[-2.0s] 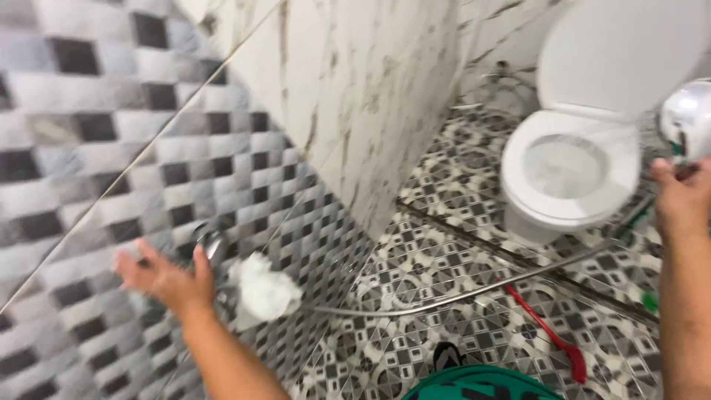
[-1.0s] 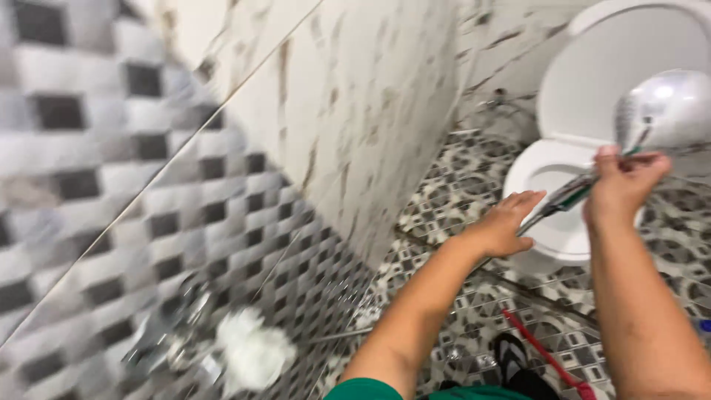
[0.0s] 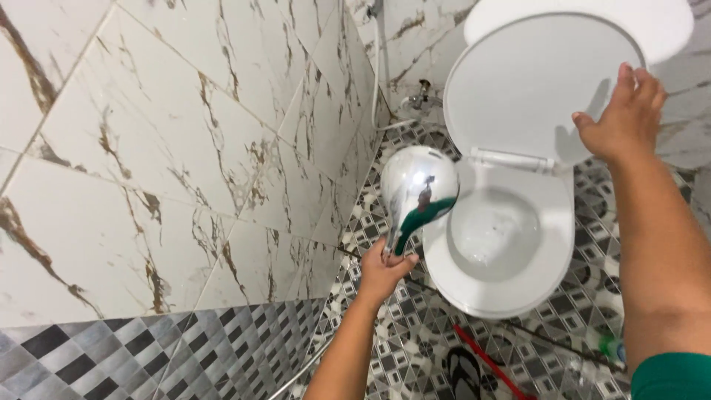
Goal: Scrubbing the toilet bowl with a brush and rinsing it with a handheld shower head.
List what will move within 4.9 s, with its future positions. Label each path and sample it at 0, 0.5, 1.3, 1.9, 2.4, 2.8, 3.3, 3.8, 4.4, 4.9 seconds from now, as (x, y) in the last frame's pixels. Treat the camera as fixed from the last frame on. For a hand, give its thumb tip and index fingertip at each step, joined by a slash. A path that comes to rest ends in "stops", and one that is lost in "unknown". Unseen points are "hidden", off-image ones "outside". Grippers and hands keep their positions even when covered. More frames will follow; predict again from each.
chrome handheld shower head: (418, 194) (382, 132) (431, 161) (430, 157) (436, 148) (432, 146) (433, 146) (434, 143) (424, 139) (412, 152)
flexible metal shower hose: (304, 367) (378, 260) (395, 267) (388, 259) (389, 247) (390, 243) (392, 244) (394, 242) (394, 254) (388, 274)
white toilet lid: (542, 89) (517, 131) (505, 179) (505, 179) (505, 179) (505, 179) (505, 179) (505, 179) (505, 179) (488, 181)
left hand: (414, 257)/(404, 247) (404, 206)/(391, 180) (430, 223)/(429, 201) (424, 223)/(424, 201) (427, 215)/(427, 191) (426, 212)/(426, 188) (427, 212)/(427, 190) (429, 208)/(428, 184) (424, 208)/(421, 188) (417, 221)/(413, 197)
right hand: (578, 115)/(632, 69) (578, 128)/(582, 117) (542, 105)/(570, 49) (566, 108)/(580, 48) (574, 106)/(585, 45) (576, 105)/(586, 44) (577, 101)/(587, 36) (569, 98)/(578, 39) (507, 179)/(502, 143) (503, 242)/(488, 201)

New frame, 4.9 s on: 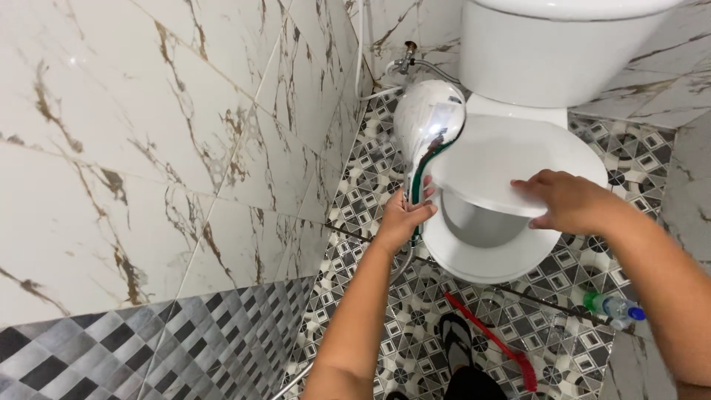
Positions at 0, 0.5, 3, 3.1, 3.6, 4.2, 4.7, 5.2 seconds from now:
chrome handheld shower head: (428, 130) (406, 174) outside outside outside outside outside outside
flexible metal shower hose: (402, 267) (281, 380) (408, 339) (418, 384) outside outside outside outside
white toilet lid: (517, 163) (503, 181) (512, 216) stops
left hand: (433, 209)/(427, 181) (412, 246)/(406, 222) outside/(356, 391) outside/(392, 369) outside outside outside outside
right hand: (531, 231)/(513, 184) (479, 271)/(490, 230) outside outside outside outside outside outside

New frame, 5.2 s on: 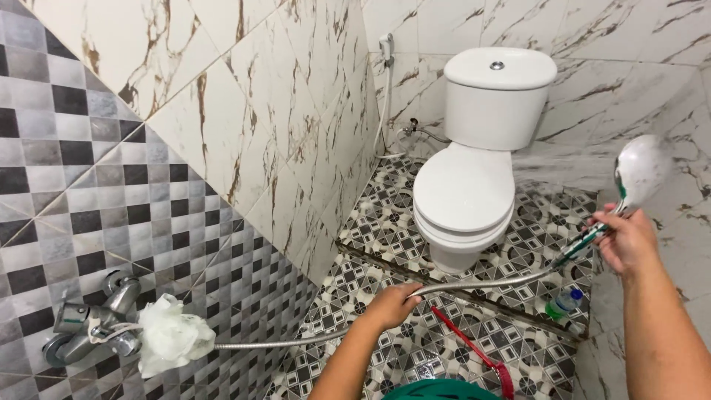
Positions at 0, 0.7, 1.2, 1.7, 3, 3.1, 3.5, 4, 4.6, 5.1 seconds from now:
chrome handheld shower head: (631, 187) (611, 216) (624, 208) (634, 219) (695, 207) (700, 212) outside outside outside (675, 198)
flexible metal shower hose: (420, 291) (410, 311) (404, 304) (409, 308) (427, 299) (430, 298) (437, 292) (445, 289) (446, 289) (417, 292)
left hand: (419, 300)/(421, 285) (412, 321)/(416, 303) (407, 313)/(410, 293) (409, 318)/(414, 299) (428, 308)/(434, 288) (429, 309)/(435, 289) (435, 305)/(443, 283) (444, 296)/(453, 275) (445, 300)/(455, 276) (417, 301)/(423, 279)
right hand: (601, 213)/(612, 207) (584, 243)/(594, 240) (581, 235)/(599, 226) (584, 244)/(602, 238) (639, 219)/(655, 216) (643, 222)/(662, 220) (663, 216)/(683, 213) (687, 218)/outside (689, 229)/outside (641, 200)/(666, 195)

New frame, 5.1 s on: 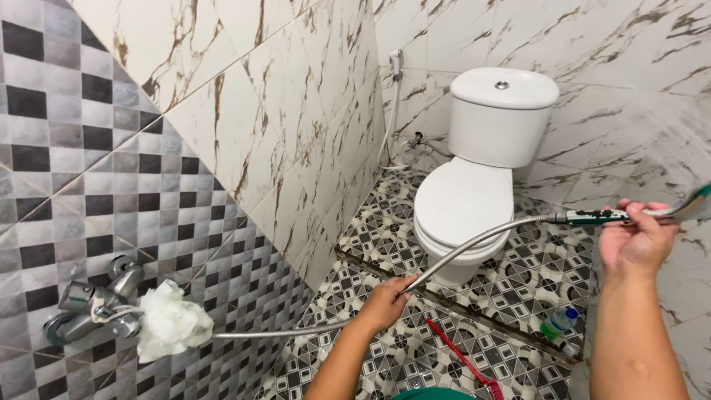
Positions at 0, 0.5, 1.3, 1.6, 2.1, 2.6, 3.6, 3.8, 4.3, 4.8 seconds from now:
chrome handheld shower head: (664, 212) (619, 177) (586, 150) (591, 166) (581, 192) (573, 194) (654, 278) (708, 278) (664, 284) (583, 235)
flexible metal shower hose: (409, 288) (391, 272) (394, 283) (401, 288) (402, 307) (392, 311) (427, 312) (437, 306) (427, 328) (399, 336)
left hand: (408, 297)/(415, 276) (393, 279)/(398, 260) (397, 288)/(403, 272) (401, 296)/(406, 278) (401, 316)/(409, 299) (392, 318)/(398, 299) (420, 321)/(430, 307) (432, 315)/(443, 299) (424, 337)/(431, 320) (396, 343)/(403, 328)
right hand: (631, 212)/(656, 209) (592, 178)/(613, 172) (553, 179)/(576, 157) (551, 197)/(569, 188) (553, 229)/(564, 219) (540, 222)/(555, 211) (607, 293)/(621, 287) (642, 282)/(661, 281) (610, 295)/(624, 291) (553, 264)/(563, 256)

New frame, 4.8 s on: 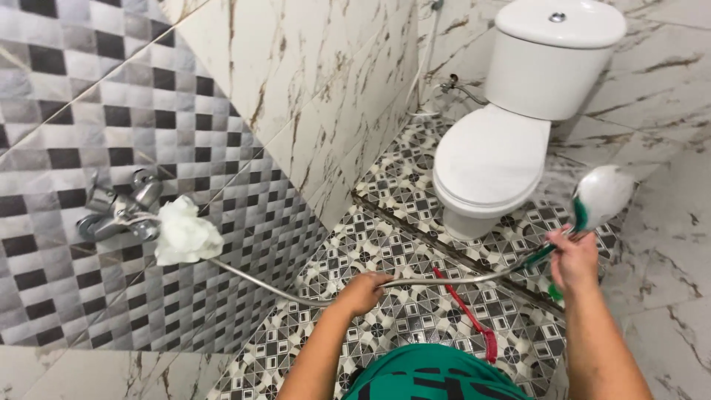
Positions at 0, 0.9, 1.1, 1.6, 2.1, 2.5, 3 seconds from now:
chrome handheld shower head: (593, 207) (459, 119) (445, 143) (579, 213) (677, 295) (701, 319) outside
flexible metal shower hose: (387, 284) (325, 284) (319, 290) (316, 289) (358, 292) (383, 299) (391, 303)
left hand: (382, 291)/(392, 278) (304, 301)/(311, 291) (302, 302)/(310, 292) (304, 300)/(316, 285) (345, 303)/(353, 289) (369, 310)/(375, 296) (376, 314)/(378, 302)
right hand: (555, 233)/(567, 227) (457, 160)/(471, 152) (450, 181)/(460, 171) (546, 251)/(563, 258) (614, 304)/(647, 306) (663, 304)/(692, 312) (686, 303)/outside

